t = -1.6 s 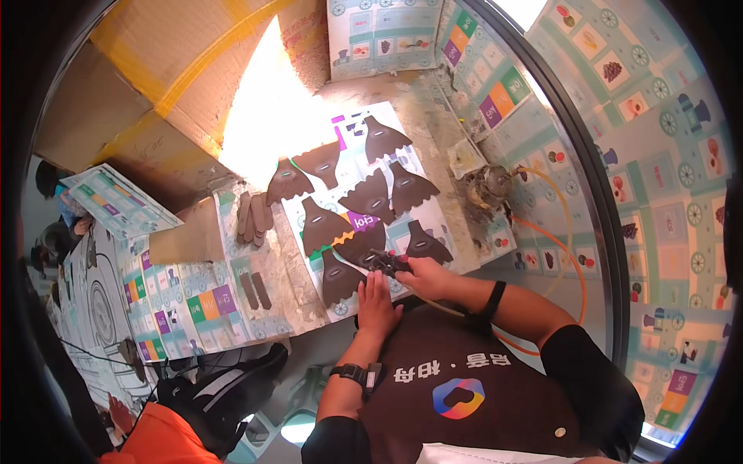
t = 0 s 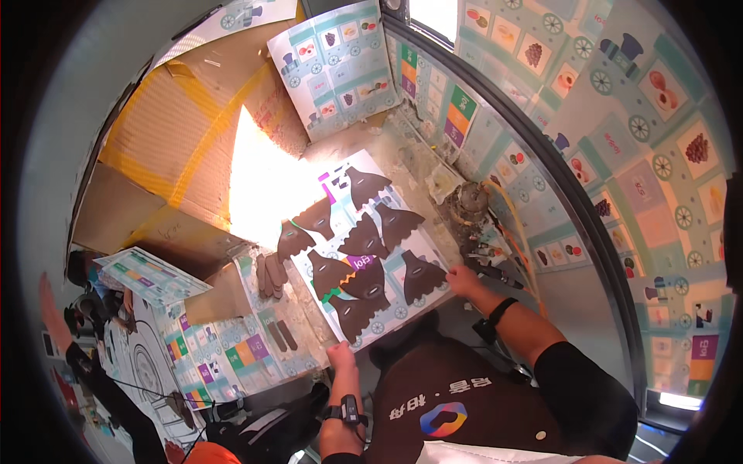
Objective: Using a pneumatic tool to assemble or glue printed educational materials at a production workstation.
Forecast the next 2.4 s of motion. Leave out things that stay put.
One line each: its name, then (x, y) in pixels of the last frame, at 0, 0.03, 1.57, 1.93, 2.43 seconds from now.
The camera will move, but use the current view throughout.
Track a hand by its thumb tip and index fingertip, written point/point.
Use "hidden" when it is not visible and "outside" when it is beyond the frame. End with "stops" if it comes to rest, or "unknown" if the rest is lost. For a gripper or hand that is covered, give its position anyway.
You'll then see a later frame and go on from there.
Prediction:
printed sheet with brown cutouts: (365, 249) (364, 249) (368, 259) (328, 312) (261, 350)
left hand: (347, 342)/(342, 343) (347, 342)/(342, 342) (359, 344)/(356, 333) (353, 398)/(344, 387) (349, 385)/(344, 375)
right hand: (449, 278)/(451, 271) (450, 277)/(452, 272) (448, 306)/(446, 301) (440, 325)/(431, 320) (359, 337)/(348, 331)

